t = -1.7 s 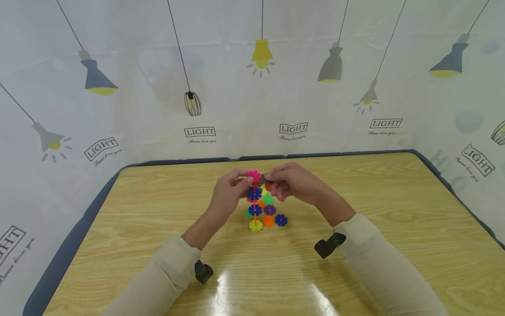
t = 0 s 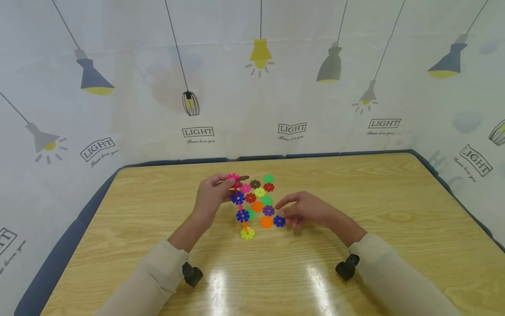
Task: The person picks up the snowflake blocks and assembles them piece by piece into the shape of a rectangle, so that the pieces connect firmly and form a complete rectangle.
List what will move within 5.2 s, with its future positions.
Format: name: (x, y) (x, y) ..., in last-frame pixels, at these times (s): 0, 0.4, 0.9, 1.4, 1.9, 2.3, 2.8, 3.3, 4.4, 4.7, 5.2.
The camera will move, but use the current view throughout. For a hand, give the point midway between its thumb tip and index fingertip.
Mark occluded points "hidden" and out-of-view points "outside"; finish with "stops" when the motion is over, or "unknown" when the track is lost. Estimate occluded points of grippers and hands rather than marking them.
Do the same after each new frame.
multicolored snowflake block assembly: (240, 205) (241, 206) (244, 209) (247, 209) (250, 210) (249, 210) (250, 209) (249, 210) (252, 211) (251, 213) (246, 212)
blue snowflake block: (279, 221) (279, 220) (279, 219) (273, 194) (267, 184) (267, 183) (268, 183) (270, 183) (262, 183) (257, 186) (252, 185)
left hand: (237, 178) (237, 180) (242, 182) (244, 182) (247, 181) (247, 182) (248, 182) (248, 183) (249, 182) (256, 184) (250, 185)
right hand: (278, 208) (278, 217) (281, 218) (275, 194) (268, 185) (268, 185) (270, 184) (271, 184) (264, 186) (263, 186) (269, 193)

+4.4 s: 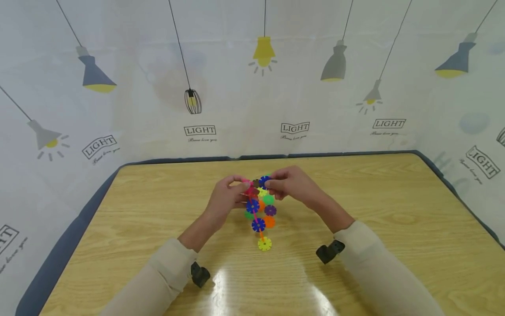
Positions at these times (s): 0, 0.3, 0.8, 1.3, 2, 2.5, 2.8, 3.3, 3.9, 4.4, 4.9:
multicolored snowflake block assembly: (254, 211) (252, 213) (248, 212) (247, 214) (250, 214) (249, 212) (249, 210) (248, 209) (249, 208) (249, 208) (243, 209)
blue snowflake block: (264, 183) (260, 186) (254, 185) (254, 187) (256, 187) (256, 184) (257, 183) (258, 181) (259, 183) (258, 181) (249, 181)
purple snowflake block: (271, 211) (271, 211) (271, 211) (269, 210) (273, 202) (270, 185) (269, 183) (269, 181) (269, 183) (267, 179) (259, 177)
right hand: (266, 186) (265, 186) (270, 193) (268, 208) (275, 203) (271, 184) (269, 181) (269, 179) (269, 180) (267, 176) (273, 175)

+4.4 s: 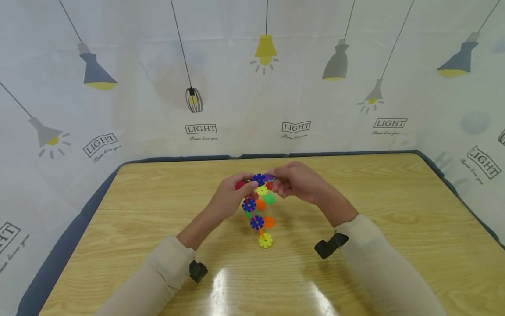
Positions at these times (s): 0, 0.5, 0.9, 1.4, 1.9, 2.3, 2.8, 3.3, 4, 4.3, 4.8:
blue snowflake block: (259, 180) (250, 180) (250, 182) (250, 182) (251, 183) (250, 184) (247, 183) (250, 183) stops
purple snowflake block: (268, 178) (260, 176) (259, 178) (260, 178) (261, 179) (259, 180) (257, 178) (259, 178) (260, 179) (260, 178) hidden
left hand: (258, 180) (248, 179) (247, 181) (248, 181) (249, 182) (249, 183) (248, 182) (249, 181) stops
right hand: (268, 175) (274, 174) (277, 173) (272, 172) (272, 177) (277, 181) (279, 175) (276, 176) (270, 176) stops

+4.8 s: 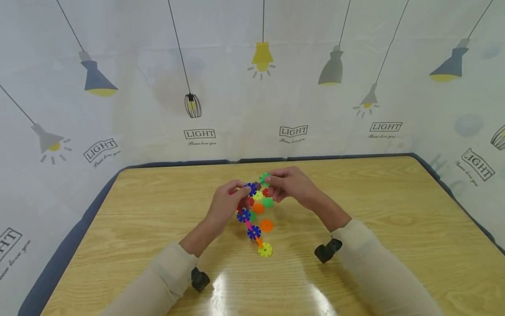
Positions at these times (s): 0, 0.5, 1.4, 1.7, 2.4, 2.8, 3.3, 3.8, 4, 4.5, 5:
multicolored snowflake block assembly: (245, 216) (244, 221) (243, 229) (244, 229) (246, 229) (249, 222) (253, 215) (253, 217) (252, 218) (253, 220) (256, 221)
brown snowflake block: hidden hidden (228, 215) (228, 216) (228, 219) (231, 216) (235, 216) (239, 216) stops
blue snowflake block: (251, 189) (247, 193) (231, 206) (230, 208) (230, 211) (232, 208) (238, 207) (239, 209) stops
green snowflake block: (264, 179) (259, 181) (236, 187) (232, 189) (230, 192) (230, 194) (234, 198) (236, 198) (237, 198) (239, 196) (242, 197)
orange snowflake block: (267, 226) (267, 226) (267, 226) (267, 226) (270, 222) (275, 202) (265, 193) (252, 196) (250, 196) (249, 198) (251, 200)
left hand: (251, 187) (250, 188) (240, 189) (237, 192) (236, 195) (235, 195) (240, 197) (241, 197) (241, 198) (243, 195) (246, 197)
right hand: (265, 180) (259, 181) (265, 202) (265, 213) (272, 220) (274, 200) (264, 192) (253, 195) (251, 196) (251, 199) (253, 199)

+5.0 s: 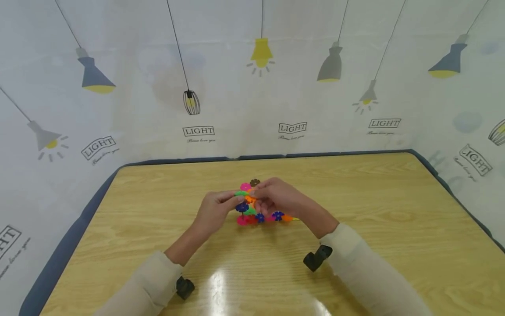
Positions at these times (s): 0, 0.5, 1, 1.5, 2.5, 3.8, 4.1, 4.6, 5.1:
multicolored snowflake block assembly: (256, 218) (259, 222) (258, 225) stops
red snowflake block: (267, 189) (267, 189) (267, 189) (268, 192) (271, 187) (260, 189) (260, 192) stops
right hand: (253, 195) (267, 182) (268, 184) (268, 191) (271, 188) (261, 192) (261, 194) (263, 191) (272, 191)

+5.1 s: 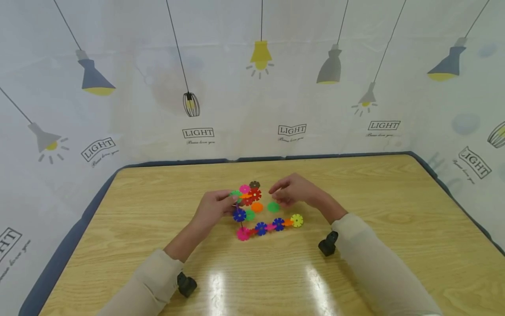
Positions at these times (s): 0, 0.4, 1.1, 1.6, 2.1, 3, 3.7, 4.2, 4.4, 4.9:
multicolored snowflake block assembly: (260, 228) (260, 228) (259, 228) (258, 226) (257, 222) (256, 221) (253, 221) (249, 221) (248, 225) (249, 235)
brown snowflake block: (241, 225) (242, 226) (242, 224) (240, 221) (240, 218) (238, 220) (236, 220) (232, 221) (230, 225) (230, 233)
blue snowflake block: (239, 214) (239, 215) (240, 214) (238, 211) (238, 208) (235, 212) (236, 212) (229, 213) (228, 216) (227, 222)
green snowflake block: (236, 194) (236, 194) (237, 194) (236, 191) (235, 189) hidden (232, 196) (223, 194) (222, 196) (223, 200)
red snowflake block: (256, 195) (256, 195) (257, 194) (255, 192) (255, 190) (251, 192) (250, 193) (245, 190) (244, 197) (245, 202)
green snowflake block: (273, 207) (273, 207) (274, 203) (275, 188) (267, 189) (262, 192) (260, 193) (255, 192) (254, 196) (255, 202)
left hand: (241, 195) (241, 196) (241, 194) (239, 192) (239, 189) (246, 185) (251, 189) (244, 189) (243, 192) (244, 197)
right hand: (272, 193) (272, 200) (276, 202) (275, 190) (270, 190) (265, 192) (262, 193) (266, 185) (266, 186) (258, 200)

